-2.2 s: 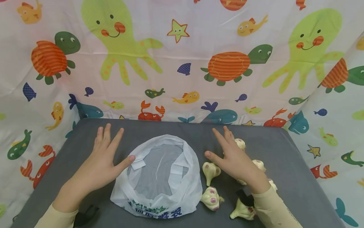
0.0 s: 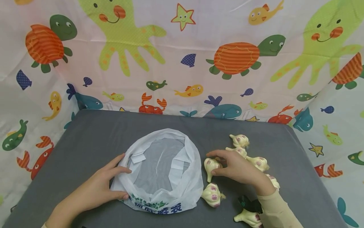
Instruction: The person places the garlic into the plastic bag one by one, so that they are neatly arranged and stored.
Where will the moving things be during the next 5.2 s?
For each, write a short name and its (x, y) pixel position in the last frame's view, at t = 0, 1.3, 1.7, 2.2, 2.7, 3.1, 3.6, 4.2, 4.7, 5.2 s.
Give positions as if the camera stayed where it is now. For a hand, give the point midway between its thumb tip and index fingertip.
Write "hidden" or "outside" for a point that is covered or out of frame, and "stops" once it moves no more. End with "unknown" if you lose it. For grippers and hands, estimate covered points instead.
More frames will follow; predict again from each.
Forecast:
white garlic bulb with purple streaks: (212, 167) (210, 158) (207, 152) (205, 146) (198, 142) (194, 139) (190, 137) (181, 138) (176, 139) (171, 140)
right hand: (210, 163) (208, 155) (207, 150) (204, 145) (197, 140) (194, 137) (189, 135) (181, 137) (176, 137) (171, 138)

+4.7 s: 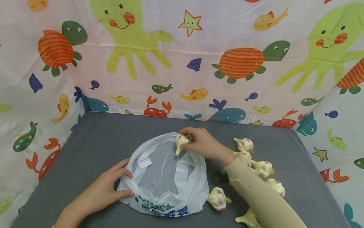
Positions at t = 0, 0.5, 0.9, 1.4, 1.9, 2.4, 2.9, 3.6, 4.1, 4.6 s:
right hand: (181, 140) (176, 141) (175, 141) (175, 142) (174, 143) (175, 143) (176, 143) (182, 137) (195, 130) (208, 126)

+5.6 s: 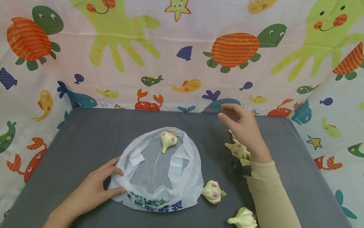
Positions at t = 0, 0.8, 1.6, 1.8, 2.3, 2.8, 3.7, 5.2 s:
white garlic bulb with purple streaks: (235, 136) (235, 136) (235, 136) (235, 136) (235, 136) (237, 137) (236, 132) (223, 125)
right hand: (221, 111) (232, 109) (237, 115) (235, 119) (234, 125) (234, 130) (234, 127) (223, 124)

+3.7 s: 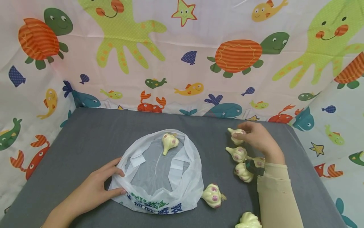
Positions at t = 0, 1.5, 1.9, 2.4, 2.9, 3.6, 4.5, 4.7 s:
white garlic bulb with purple streaks: (238, 136) (226, 129) (220, 130) (212, 134) (203, 138) (193, 145) (185, 150) (183, 151)
right hand: (235, 131) (225, 127) (220, 129) (211, 133) (203, 138) (193, 145) (184, 151) (183, 152)

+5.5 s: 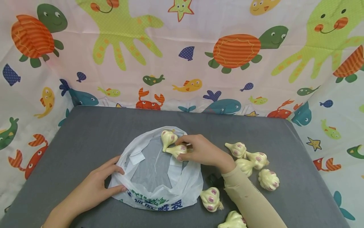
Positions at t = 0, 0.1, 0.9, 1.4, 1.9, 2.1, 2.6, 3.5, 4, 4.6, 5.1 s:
right hand: (178, 152) (178, 152) (178, 151) (179, 150) (183, 146) (184, 145) (191, 140) (196, 142) (202, 151) (206, 163) (207, 172)

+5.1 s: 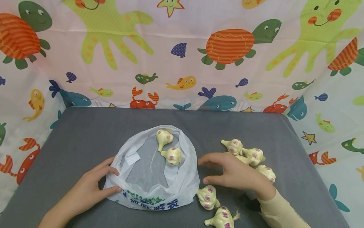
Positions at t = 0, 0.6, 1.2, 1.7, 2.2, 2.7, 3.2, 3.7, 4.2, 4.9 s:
white garlic bulb with purple streaks: (207, 197) (207, 197) (207, 197) (207, 197) (206, 197) (207, 197) (208, 194) (212, 191) (212, 179) (202, 160)
right hand: (202, 171) (203, 183) (204, 191) (204, 195) (204, 196) (204, 196) (206, 195) (209, 190) (210, 180) (200, 160)

